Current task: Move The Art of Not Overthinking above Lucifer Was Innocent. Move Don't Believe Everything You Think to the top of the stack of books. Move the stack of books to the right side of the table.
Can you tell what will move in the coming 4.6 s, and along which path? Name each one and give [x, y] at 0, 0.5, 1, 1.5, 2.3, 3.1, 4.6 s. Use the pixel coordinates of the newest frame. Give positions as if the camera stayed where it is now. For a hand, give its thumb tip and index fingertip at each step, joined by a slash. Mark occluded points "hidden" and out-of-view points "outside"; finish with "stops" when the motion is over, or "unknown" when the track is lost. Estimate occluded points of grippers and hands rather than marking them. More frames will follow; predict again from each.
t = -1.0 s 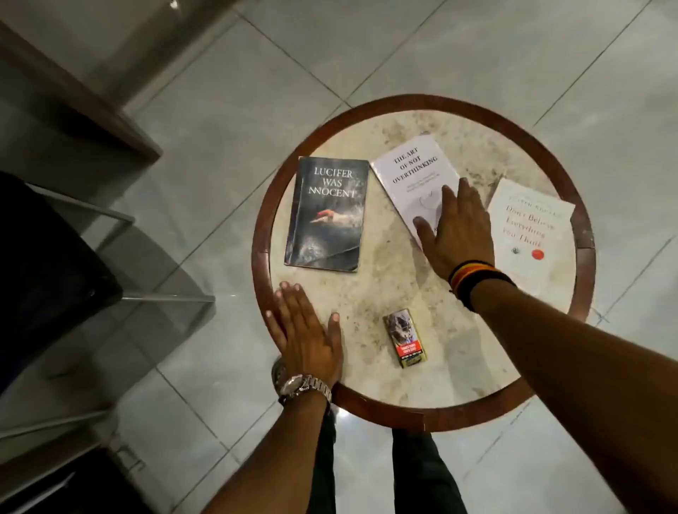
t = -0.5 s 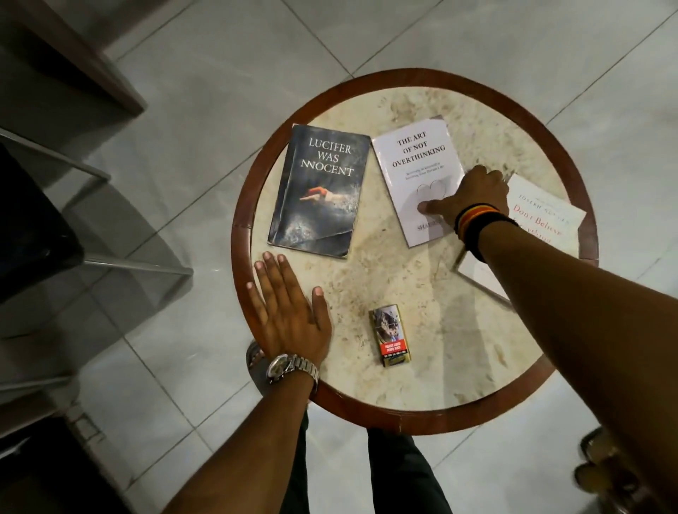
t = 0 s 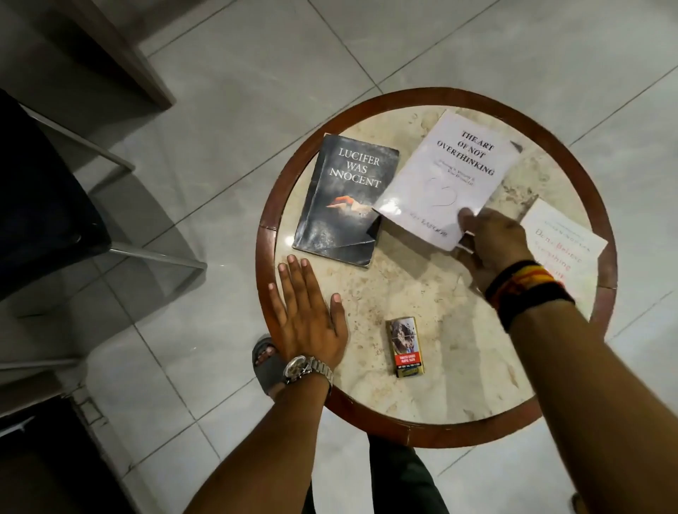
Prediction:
white book The Art of Not Overthinking: [449, 180] [349, 197] [345, 198] [345, 198] [345, 198] hidden [412, 176]
white book Don't Believe Everything You Think: [556, 254] [556, 254] [556, 254] [542, 261] [473, 192] [345, 199] [407, 204]
dark book Lucifer Was Innocent: [345, 199] hidden hidden hidden hidden hidden [416, 158]
left hand: [332, 294]/[299, 262] [332, 293]/[300, 263] [330, 296]/[297, 263] [330, 295]/[297, 262] [333, 295]/[298, 262] [307, 253]/[275, 228] [368, 205]/[349, 174]
right hand: [460, 214]/[456, 211] [371, 222]/[370, 221] [458, 227]/[473, 225] [512, 274]/[575, 294] [464, 213]/[473, 198] [359, 206]/[380, 220] [445, 211]/[452, 186]

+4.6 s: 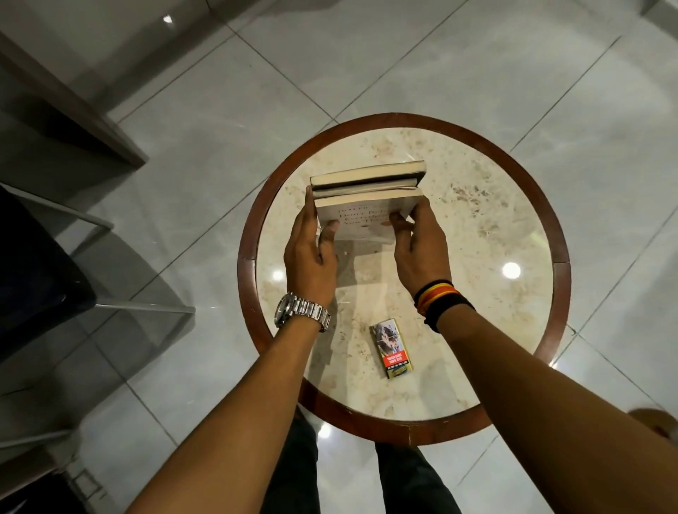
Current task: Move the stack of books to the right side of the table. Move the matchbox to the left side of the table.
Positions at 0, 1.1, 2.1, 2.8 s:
white book Don't Believe Everything You Think: [366, 215] [489, 220] stops
small matchbox with red label: [391, 348] hidden [361, 305] [300, 206]
left hand: [332, 221]/[311, 197] [452, 207]/[442, 212] [301, 286]/[282, 255] [302, 283]/[289, 256]
right hand: [399, 216]/[402, 193] [518, 203]/[516, 204] [341, 322]/[371, 300] [275, 213]/[314, 207]

